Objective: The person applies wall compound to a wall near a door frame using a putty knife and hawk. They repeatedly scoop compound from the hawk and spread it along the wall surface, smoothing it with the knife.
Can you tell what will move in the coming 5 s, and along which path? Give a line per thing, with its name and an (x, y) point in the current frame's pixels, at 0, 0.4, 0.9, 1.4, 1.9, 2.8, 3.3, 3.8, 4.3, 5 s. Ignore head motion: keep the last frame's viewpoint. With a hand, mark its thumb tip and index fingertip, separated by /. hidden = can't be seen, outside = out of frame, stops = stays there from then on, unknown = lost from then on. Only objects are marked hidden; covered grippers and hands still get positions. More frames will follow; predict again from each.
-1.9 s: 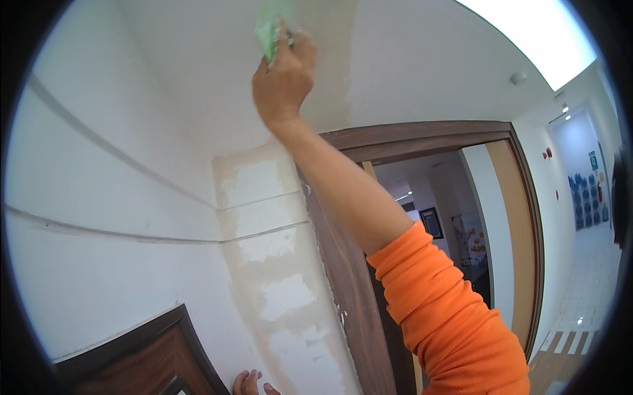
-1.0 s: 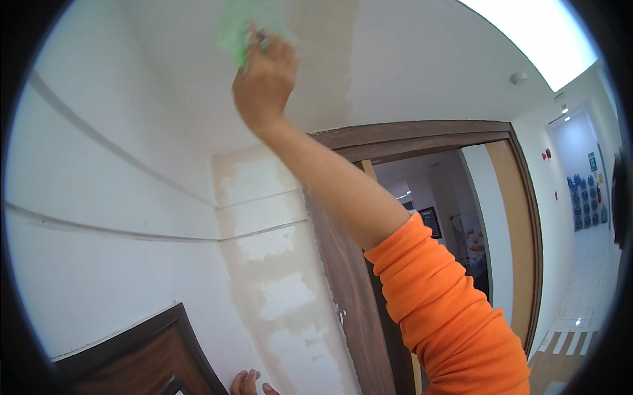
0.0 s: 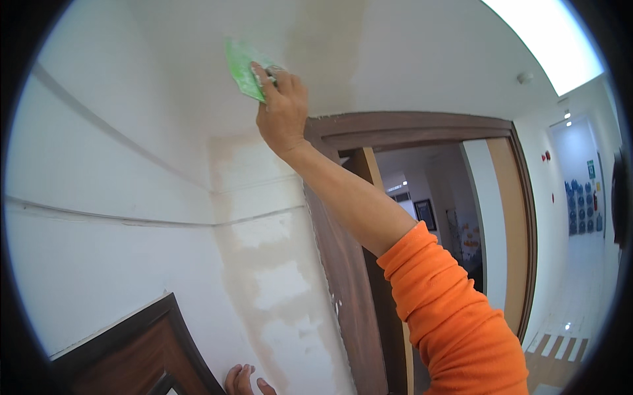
green plastic putty scraper: (250, 68) (293, 54) (265, 69) (261, 77) (296, 70) (348, 64) (321, 44) (383, 48) (356, 50) (346, 78)
right hand: (271, 88)/(265, 61) (287, 84)/(299, 55) (261, 91)/(273, 64) (259, 106)/(272, 82) (338, 47)/(339, 26) (321, 72)/(332, 67) (296, 50)/(330, 37) (359, 55)/(376, 52) (352, 42)/(363, 25) (343, 91)/(354, 77)

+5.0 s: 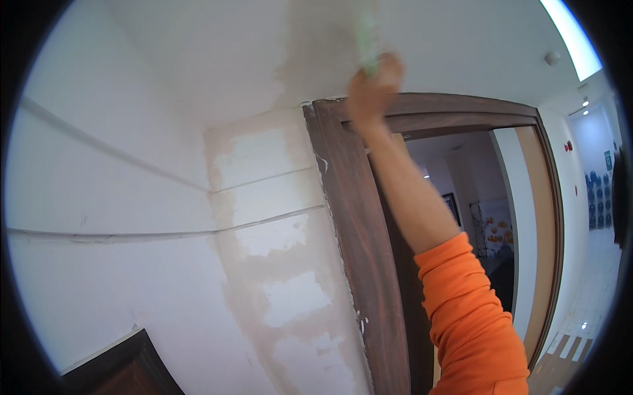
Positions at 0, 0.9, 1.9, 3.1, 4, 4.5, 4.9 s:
green plastic putty scraper: (368, 44) hidden hidden (267, 155) hidden hidden hidden
right hand: (365, 61)/(378, 42) outside (249, 76)/(264, 73) (274, 166)/(276, 157) unknown

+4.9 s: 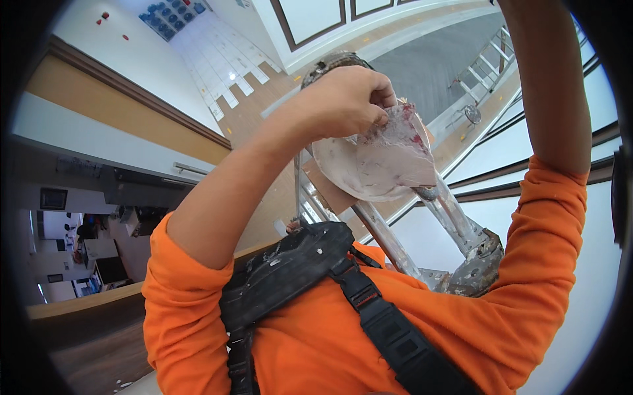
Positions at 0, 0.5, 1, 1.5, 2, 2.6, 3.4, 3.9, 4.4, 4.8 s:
green plastic putty scraper: hidden hidden outside (81, 293) (162, 327) (170, 327) hidden hidden hidden hidden
red scraper coated in white compound: (394, 148) (230, 260) (162, 305) (189, 358) (190, 368) outside outside outside outside outside
left hand: (380, 115)/(385, 106) (134, 177)/(133, 166) (174, 327)/(167, 318) (207, 368)/(200, 362) (206, 372)/(196, 368) outside (237, 394)/outside outside outside outside

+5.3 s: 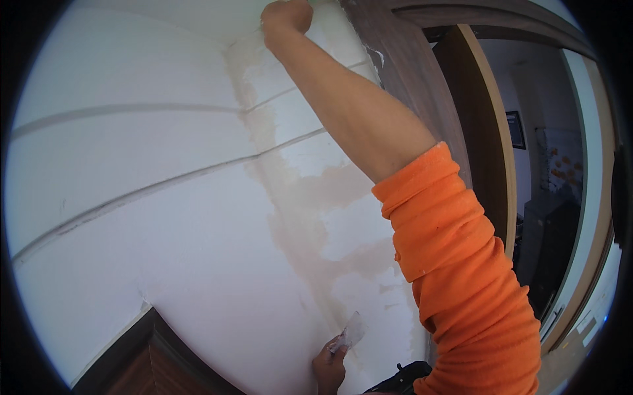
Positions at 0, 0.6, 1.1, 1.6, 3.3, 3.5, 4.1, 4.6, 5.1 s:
green plastic putty scraper: (269, 10) (300, 25) (281, 44) (285, 18) (277, 1) outside outside outside outside
right hand: (280, 6)/(285, 11) (293, 25)/(298, 21) (281, 42)/(291, 33) (281, 18)/(282, 15) (271, 12)/(278, 9) outside outside outside outside

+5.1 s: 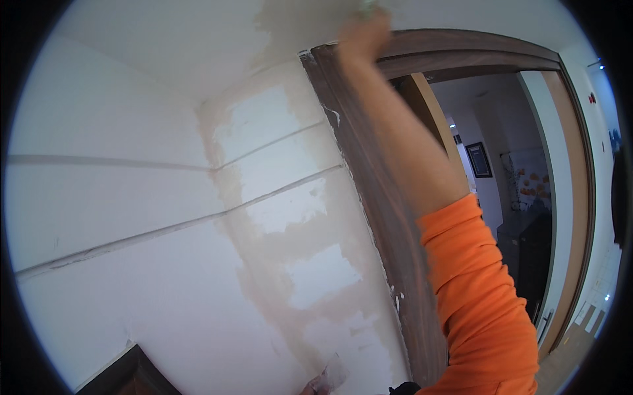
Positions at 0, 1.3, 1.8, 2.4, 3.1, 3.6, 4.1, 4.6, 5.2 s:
green plastic putty scraper: (368, 6) (354, 38) hidden hidden (422, 30) (343, 43) (401, 39) (414, 35) (430, 30)
right hand: (356, 17)/(364, 12) (367, 27)/(363, 25) (370, 0)/outside (365, 30)/(370, 27) (415, 31)/(416, 31) (333, 40)/(338, 41) (397, 40)/(395, 45) (362, 25)/(359, 23) (424, 20)/(426, 18)

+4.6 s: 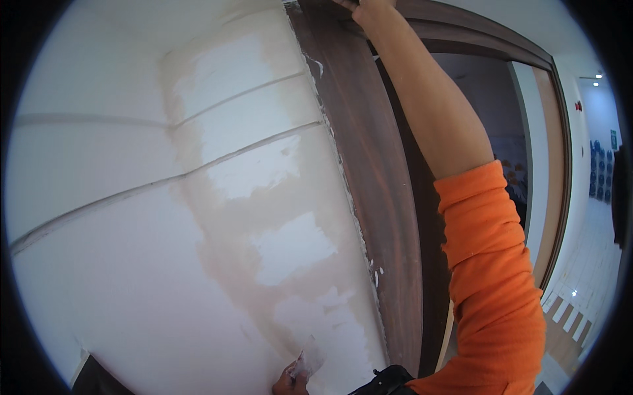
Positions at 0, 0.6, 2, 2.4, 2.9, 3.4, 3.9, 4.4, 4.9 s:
green plastic putty scraper: (414, 1) outside hidden outside outside hidden hidden hidden hidden
right hand: outside outside outside outside outside/(404, 1) outside outside outside outside

